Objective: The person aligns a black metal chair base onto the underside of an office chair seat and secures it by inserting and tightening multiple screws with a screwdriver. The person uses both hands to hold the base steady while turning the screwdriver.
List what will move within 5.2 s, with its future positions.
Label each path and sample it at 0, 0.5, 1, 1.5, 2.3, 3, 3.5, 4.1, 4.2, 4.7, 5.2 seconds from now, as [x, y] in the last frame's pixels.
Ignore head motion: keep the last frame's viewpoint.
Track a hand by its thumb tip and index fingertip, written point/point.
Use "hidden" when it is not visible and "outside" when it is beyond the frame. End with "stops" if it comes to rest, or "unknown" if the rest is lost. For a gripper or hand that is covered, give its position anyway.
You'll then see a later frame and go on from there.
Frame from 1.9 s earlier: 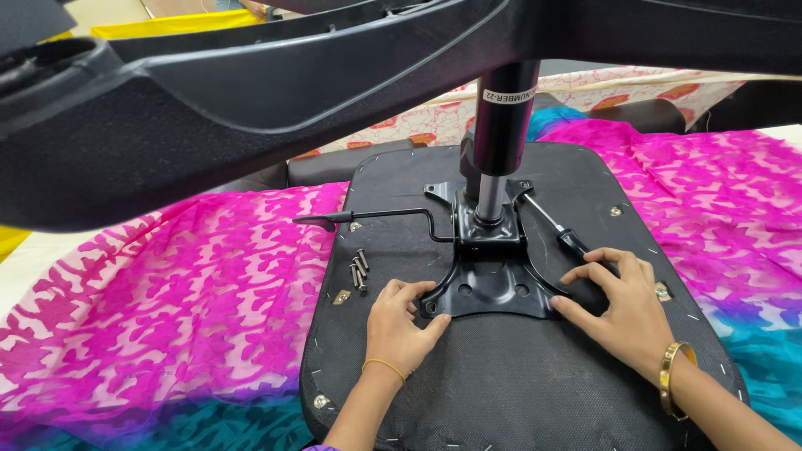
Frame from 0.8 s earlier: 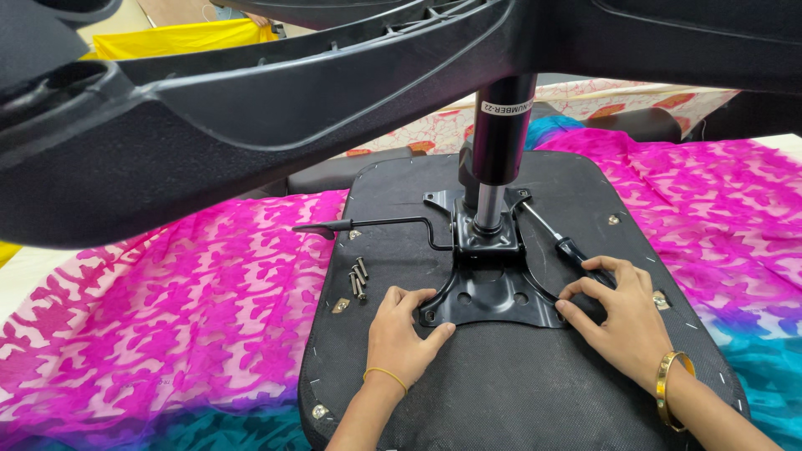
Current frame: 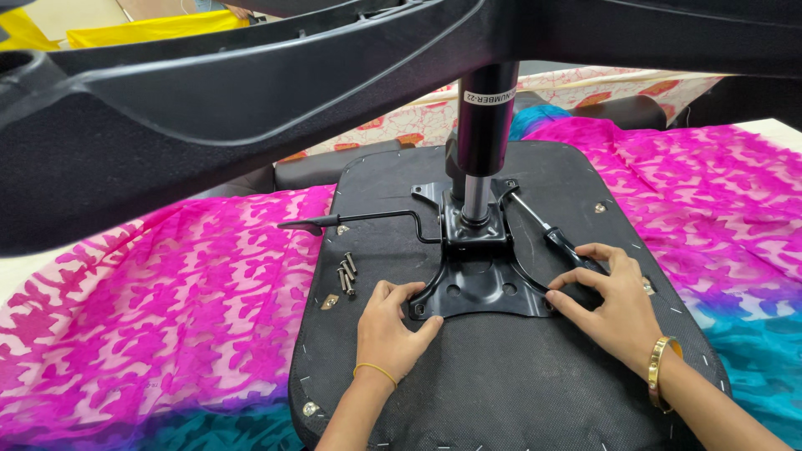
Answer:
silver screw: [348, 286] [348, 286] [348, 286] [348, 286] [348, 286] hidden hidden [388, 300] [394, 298] [427, 304] [424, 304]
silver screw: [347, 269] [347, 269] [347, 269] [347, 269] [347, 269] [347, 269] hidden hidden hidden [406, 284] [415, 285]
left hand: [438, 322]/[423, 289] [437, 319]/[421, 285] [438, 320]/[418, 280] [446, 318]/[423, 280] [447, 317]/[422, 283] [350, 278]/[326, 264] [371, 276]/[366, 268] [374, 276]/[371, 267] [386, 276]/[379, 264] [424, 308]/[427, 299] [426, 311]/[425, 276]

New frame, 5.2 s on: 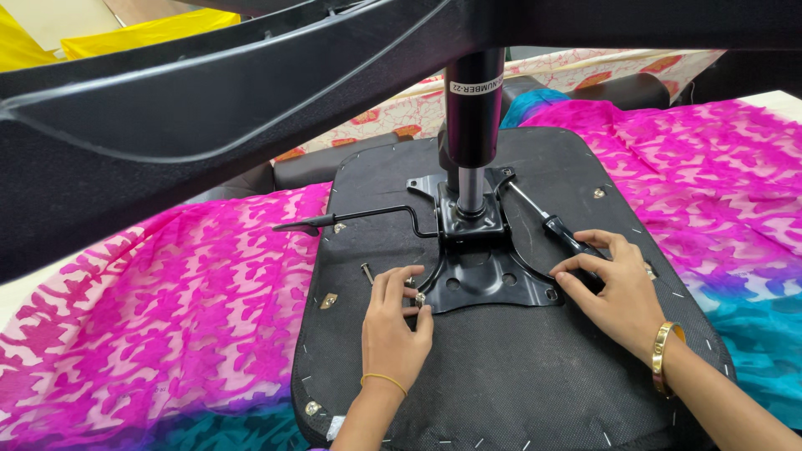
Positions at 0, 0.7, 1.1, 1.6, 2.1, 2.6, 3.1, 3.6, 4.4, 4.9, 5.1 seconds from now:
silver screw: [410, 282] [487, 284] [537, 285] [563, 287] [559, 292] [561, 286] [561, 285] [570, 283] [556, 289] stops
left hand: [423, 307]/[420, 272] [437, 266]/[435, 259] [534, 316]/[528, 274] [541, 335]/[535, 299] [541, 334]/[536, 299] [540, 332]/[536, 299] [539, 332]/[533, 300] [537, 334]/[533, 300] [538, 336]/[534, 301] [530, 332]/[529, 302] [442, 295]/[432, 271]
right hand: [559, 281]/[559, 273] [571, 261]/[584, 234] [552, 281]/[553, 259] [557, 286]/[568, 256] [567, 281]/[564, 272] [571, 281]/[562, 275] [571, 285]/[562, 280] [559, 288]/[561, 257] [545, 295]/[562, 284] [545, 286]/[553, 268] [556, 273]/[557, 264]

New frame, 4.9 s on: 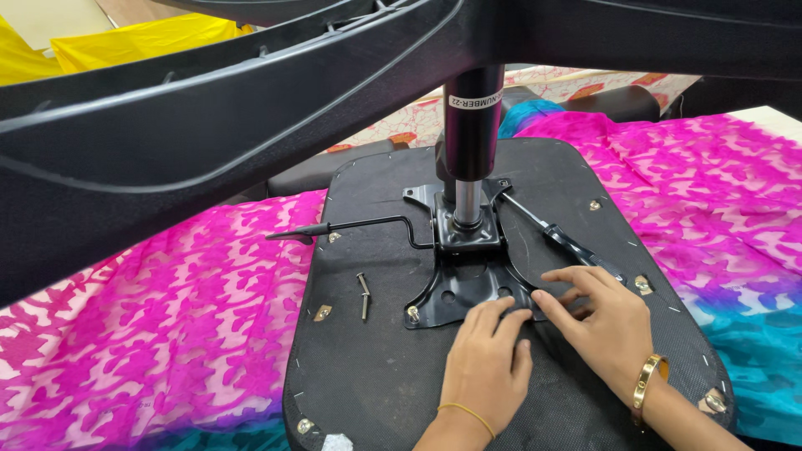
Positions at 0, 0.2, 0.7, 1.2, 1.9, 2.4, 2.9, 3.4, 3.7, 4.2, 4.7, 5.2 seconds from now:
silver screw: [363, 283] [363, 283] [384, 281] [518, 283] [549, 197] [518, 187] [519, 183] [513, 174] stops
silver screw: [365, 307] [365, 307] [421, 299] [482, 291] hidden hidden hidden hidden hidden hidden hidden hidden
left hand: [526, 343]/[525, 313] [437, 306]/[427, 281] [376, 286]/[371, 284] [495, 289]/[493, 284] [487, 226]/[458, 192] [490, 237]/[467, 207] [489, 235]/[466, 203] [487, 243]/[464, 200] [487, 244]/[464, 201] [458, 241]/[452, 195] [395, 193]/[391, 177] [404, 179]/[409, 173]
right hand: [540, 296]/[549, 278] [551, 283]/[553, 275] [554, 288]/[552, 277] [504, 287]/[497, 260] [538, 204]/[543, 187] [524, 180]/[523, 182] [524, 176]/[522, 177] [515, 172]/[526, 166] [511, 175]/[518, 173] [541, 162]/[532, 157] [508, 277]/[512, 253] [503, 290]/[509, 266]

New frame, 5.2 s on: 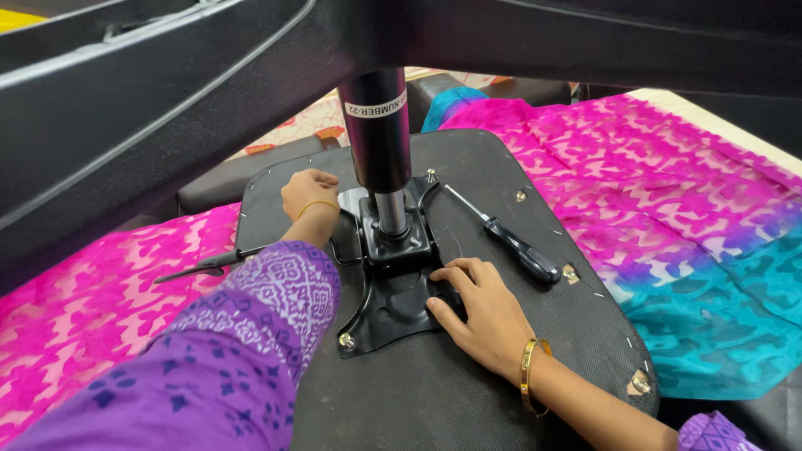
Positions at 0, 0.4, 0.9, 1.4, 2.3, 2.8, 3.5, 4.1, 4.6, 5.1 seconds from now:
black-handled screwdriver: [501, 232] [501, 232] [501, 232] [501, 232] [501, 232] [501, 232] [501, 232] [535, 237] [528, 276] [488, 244]
left hand: [330, 189]/[334, 182] [331, 188]/[335, 184] [330, 182]/[332, 179] [338, 190]/[318, 180] [329, 184]/[333, 184] [349, 190]/[338, 175] [360, 337]/[351, 322] [365, 340]/[339, 315] [459, 350]/[426, 300] [498, 308]/[490, 296]
right hand: [432, 304]/[437, 277] [432, 306]/[439, 277] [432, 304]/[438, 276] [432, 304]/[438, 277] [433, 305]/[440, 278] [431, 298]/[438, 268] [497, 275]/[511, 232] [572, 239]/[606, 217] [586, 220]/[582, 181] [531, 171]/[517, 128]

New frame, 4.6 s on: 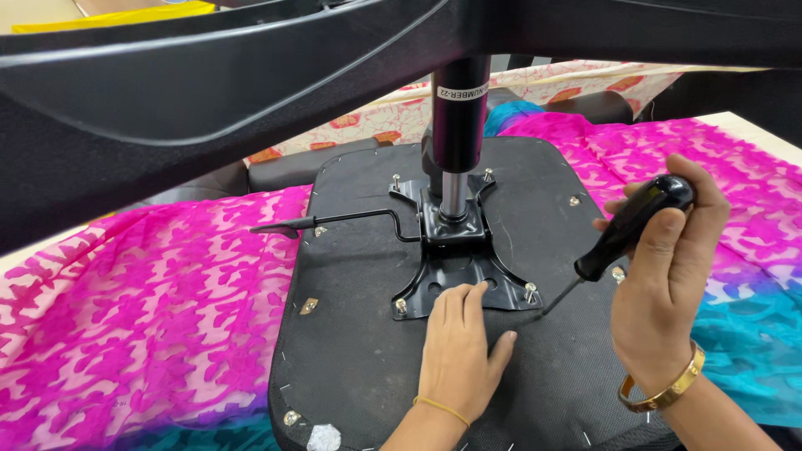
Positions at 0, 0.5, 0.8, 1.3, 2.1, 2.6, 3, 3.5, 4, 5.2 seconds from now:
black-handled screwdriver: [606, 251] [568, 219] [559, 229] [578, 219] [560, 220] [552, 240] [559, 232] [538, 227] [550, 220] [558, 224]
left hand: [511, 336]/[482, 285] [551, 303]/[543, 292] [548, 303]/[542, 288] [545, 306]/[542, 291] [544, 308]/[539, 298] stops
right hand: [666, 209]/[662, 174] [616, 156]/[603, 119] [600, 170]/[593, 133] [617, 171]/[615, 136] [550, 175]/[586, 142] [559, 194]/[589, 168] [567, 186]/[600, 160] [547, 190]/[552, 153] [556, 169]/[567, 143] [548, 156]/[565, 135]

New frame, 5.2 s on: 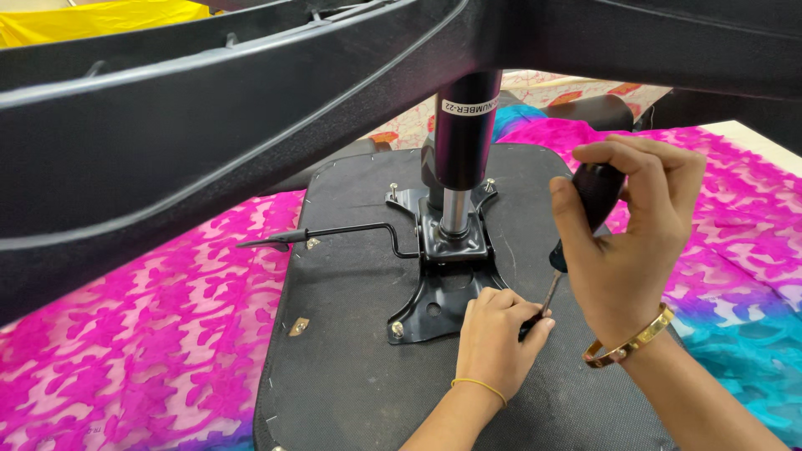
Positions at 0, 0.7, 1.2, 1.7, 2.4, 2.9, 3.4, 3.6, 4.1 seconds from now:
right hand: [561, 173]/[581, 151] [571, 171]/[589, 145] [604, 176]/[591, 139] [615, 184]/[595, 146] [595, 169]/[578, 150] [566, 168]/[582, 142] [575, 181]/[572, 148] [552, 176]/[579, 164] [559, 183]/[577, 149]

